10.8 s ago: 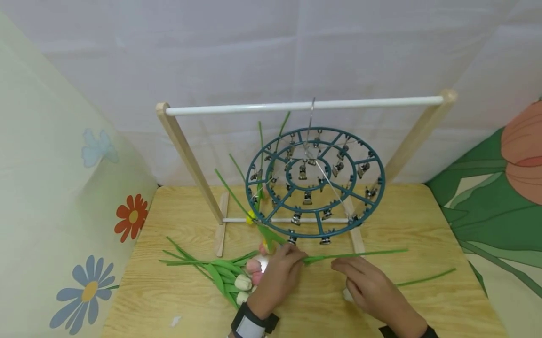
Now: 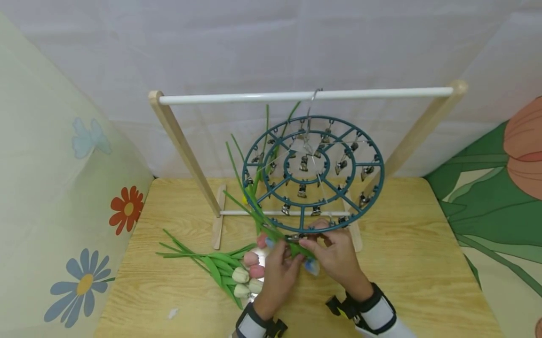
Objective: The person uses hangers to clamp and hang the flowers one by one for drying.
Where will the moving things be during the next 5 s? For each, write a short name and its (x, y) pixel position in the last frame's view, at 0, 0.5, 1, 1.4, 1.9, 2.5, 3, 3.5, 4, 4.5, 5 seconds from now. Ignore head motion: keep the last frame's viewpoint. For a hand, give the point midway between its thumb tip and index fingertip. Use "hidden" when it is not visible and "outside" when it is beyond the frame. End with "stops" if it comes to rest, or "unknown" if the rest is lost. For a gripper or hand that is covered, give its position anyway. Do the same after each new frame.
pale pink tulip: (207, 254) (207, 254) (207, 254) (207, 254) (207, 254) (204, 251) (214, 251) (241, 254) (266, 263) (273, 263) (274, 259)
left hand: (313, 249) (313, 251) (292, 253) (244, 251) (217, 256) (205, 254) (212, 254) (241, 258) (270, 267) (274, 263) (288, 271)
right hand: (314, 241) (311, 237) (324, 242) (343, 250) (370, 242) (367, 258) (367, 259) (345, 273) (326, 279) (319, 276) (322, 274)

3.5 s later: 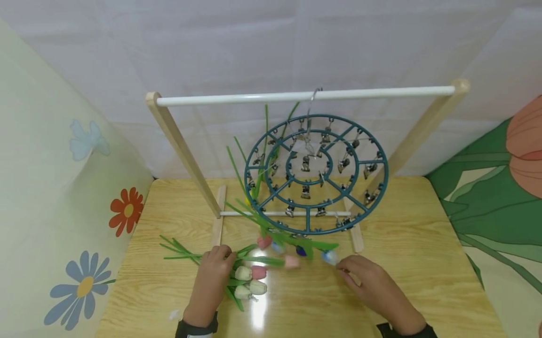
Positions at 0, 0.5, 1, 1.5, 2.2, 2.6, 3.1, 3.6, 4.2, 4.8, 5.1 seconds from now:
round teal clip hanger: (317, 174) (317, 174) (317, 174) (317, 174) (317, 174) (317, 174) (316, 174) (305, 174) (313, 173) stops
pale pink tulip: (245, 258) (271, 266) (278, 266) (279, 262) (274, 262) (272, 258) (274, 258) (273, 256) (277, 244) stops
left hand: (244, 261) (274, 270) (278, 266) (292, 273) (305, 269) (304, 270) (310, 275) (310, 272) (310, 258) (310, 253) (310, 253)
right hand: (349, 272) (331, 280) (323, 277) (327, 274) (326, 272) (364, 231) (354, 223) (341, 238) (322, 248) (314, 250) (314, 250)

